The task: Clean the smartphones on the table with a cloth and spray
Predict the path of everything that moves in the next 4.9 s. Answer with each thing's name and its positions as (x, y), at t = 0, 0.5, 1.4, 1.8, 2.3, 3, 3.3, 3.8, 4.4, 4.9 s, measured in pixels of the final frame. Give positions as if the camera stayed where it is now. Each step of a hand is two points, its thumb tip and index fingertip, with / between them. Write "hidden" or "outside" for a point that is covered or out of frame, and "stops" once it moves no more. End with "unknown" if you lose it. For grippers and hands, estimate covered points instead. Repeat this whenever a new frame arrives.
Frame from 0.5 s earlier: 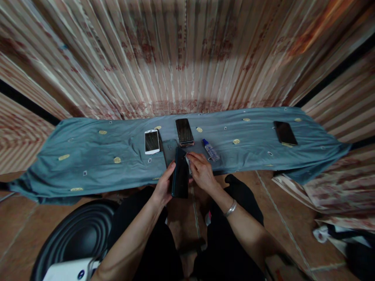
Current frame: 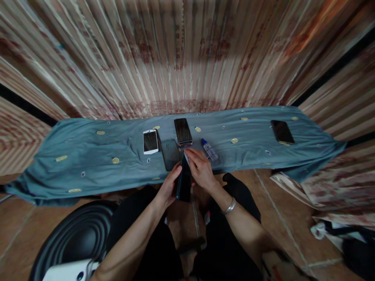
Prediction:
dark teal smartphone: (185, 179) (184, 178) (182, 173) (182, 173) (179, 170) (177, 166) (174, 163) (179, 168) (188, 176) (185, 174)
small white cleaning cloth: (186, 158) (185, 159) (190, 159) (187, 161) (181, 171) (176, 176) (173, 180) (179, 172) (189, 160) (195, 166)
left hand: (182, 167)/(185, 161) (186, 167)/(184, 160) (177, 163)/(184, 162) (178, 164)/(183, 161) (174, 161)/(181, 162) (176, 160)/(175, 159) (168, 156)/(176, 156) (175, 159)/(181, 158) (187, 166)/(185, 160) (182, 164)/(185, 160)
right hand: (191, 159)/(182, 151) (191, 161)/(180, 153) (193, 160)/(186, 150) (190, 165)/(182, 157) (186, 174)/(176, 167) (182, 180)/(171, 177) (181, 187)/(170, 180) (186, 177)/(174, 168) (191, 158)/(185, 149) (192, 156)/(187, 154)

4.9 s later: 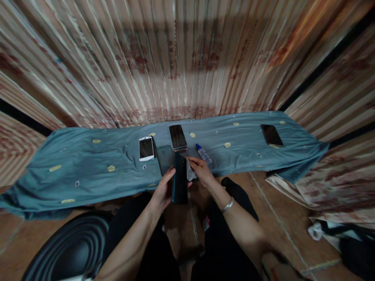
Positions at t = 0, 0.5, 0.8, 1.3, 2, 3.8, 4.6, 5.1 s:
dark teal smartphone: (180, 180) (178, 176) (176, 173) (172, 170) (175, 167) hidden (167, 168) (161, 166)
small white cleaning cloth: (190, 171) (186, 173) (182, 178) (177, 175) (184, 184) (179, 157) (156, 175) (156, 188)
left hand: (177, 169)/(180, 165) (175, 167)/(177, 163) (173, 164)/(177, 164) (173, 166)/(163, 159) (159, 162)/(166, 160) unknown
right hand: (187, 162)/(182, 160) (183, 164)/(178, 163) (181, 171)/(174, 168) (178, 177)/(171, 168) (184, 167)/(183, 163) (184, 165)/(175, 154) (168, 185)/(152, 179) (167, 191)/(155, 193)

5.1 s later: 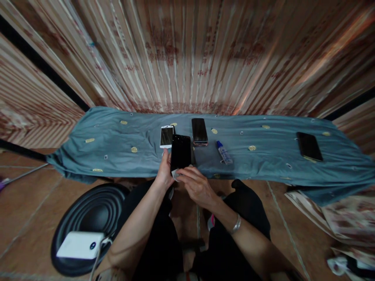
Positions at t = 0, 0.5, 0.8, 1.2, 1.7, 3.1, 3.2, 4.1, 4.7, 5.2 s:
dark teal smartphone: (181, 155) (179, 154) (183, 157) (189, 162) (194, 166) (187, 163) (185, 162) (174, 156) (187, 165) (189, 172)
small white cleaning cloth: (175, 174) (189, 162) (194, 156) (203, 150) (207, 152) (176, 171) (173, 174) (189, 175) (202, 155) (195, 151)
left hand: (167, 148)/(181, 148) (170, 150)/(183, 148) (175, 152)/(187, 150) (182, 155)/(192, 155) (188, 159)/(200, 161) (171, 154)/(191, 155) (168, 154)/(187, 153) (162, 153)/(176, 149) (177, 159)/(191, 158) (179, 164)/(194, 166)
right hand: (186, 180)/(174, 179) (197, 169)/(187, 163) (200, 163)/(191, 156) (207, 157)/(200, 149) (211, 156)/(206, 147) (183, 181)/(170, 173) (179, 184)/(167, 177) (190, 169)/(186, 163) (200, 152)/(198, 148) (199, 155)/(190, 148)

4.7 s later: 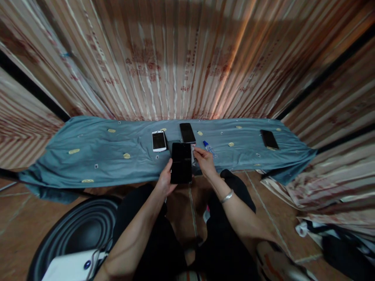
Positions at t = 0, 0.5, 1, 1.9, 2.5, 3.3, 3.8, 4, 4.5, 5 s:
dark teal smartphone: (182, 163) (184, 169) (179, 170) (169, 157) (171, 157) (179, 162) (184, 169) (186, 170) (182, 165) (181, 164)
small white cleaning cloth: (193, 154) (187, 151) (175, 152) (167, 170) (179, 160) (173, 157) (180, 148) (183, 145) (193, 151) (194, 156)
left hand: (173, 159)/(184, 157) (175, 163)/(187, 164) (168, 161)/(181, 158) (154, 152)/(171, 150) (158, 153)/(172, 153) (165, 156)/(178, 155) (176, 159)/(187, 156) (176, 160)/(187, 158) (174, 158)/(185, 158) (175, 158)/(181, 157)
right hand: (192, 151)/(189, 148) (191, 153)/(183, 148) (180, 160)/(171, 155) (174, 180)/(163, 175) (183, 167)/(173, 162) (180, 172)/(169, 161) (186, 159)/(177, 149) (189, 156)/(180, 145) (193, 149)/(188, 145) (191, 149)/(188, 150)

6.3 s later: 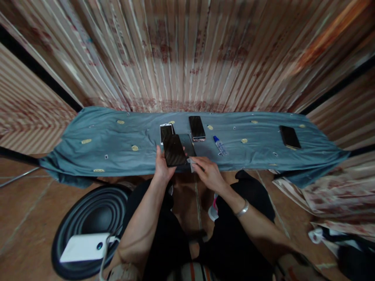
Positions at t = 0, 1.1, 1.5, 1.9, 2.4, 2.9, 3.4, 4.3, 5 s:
dark teal smartphone: (174, 151) (180, 152) (187, 156) (189, 157) (192, 159) (189, 155) (181, 151) (193, 154) (205, 162)
small white cleaning cloth: (192, 165) (177, 164) (182, 154) (192, 143) (203, 149) (201, 153) (196, 167) (205, 152) (207, 143)
left hand: (158, 145)/(175, 141) (166, 148)/(184, 147) (178, 150)/(191, 150) unknown
right hand: (192, 164)/(186, 159) (183, 174)/(173, 167) (186, 161)/(180, 154) (196, 146)/(190, 139) (204, 142)/(197, 138) (198, 145)/(196, 151) (190, 159)/(189, 163) (209, 151)/(205, 145) (211, 144)/(207, 139)

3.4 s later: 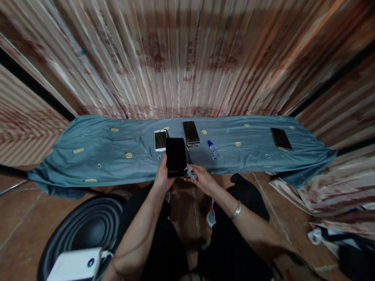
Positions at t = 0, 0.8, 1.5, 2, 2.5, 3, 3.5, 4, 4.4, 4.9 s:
dark teal smartphone: (176, 157) (188, 159) (200, 168) (193, 161) (184, 157) (181, 156) (183, 159) (184, 161) (186, 158) (185, 155)
small white cleaning cloth: (191, 173) (200, 158) (202, 149) (188, 159) (182, 171) (196, 165) (200, 169) (197, 176) (199, 174) (192, 174)
left hand: (166, 154)/(176, 151) (179, 155)/(189, 155) (195, 163)/(203, 164) (182, 153)/(194, 156) (172, 152)/(184, 151) (171, 151)/(181, 149) (174, 154)/(184, 153) (176, 154)/(184, 155) (180, 154)/(184, 155) (191, 158)/(187, 156)
right hand: (185, 165)/(184, 170) (204, 157)/(199, 150) (206, 149)/(201, 144) (192, 163)/(186, 157) (186, 174)/(179, 171) (198, 164)/(193, 162) (197, 163)/(195, 163) (191, 166)/(192, 170) (194, 165)/(195, 168) (188, 174)/(186, 167)

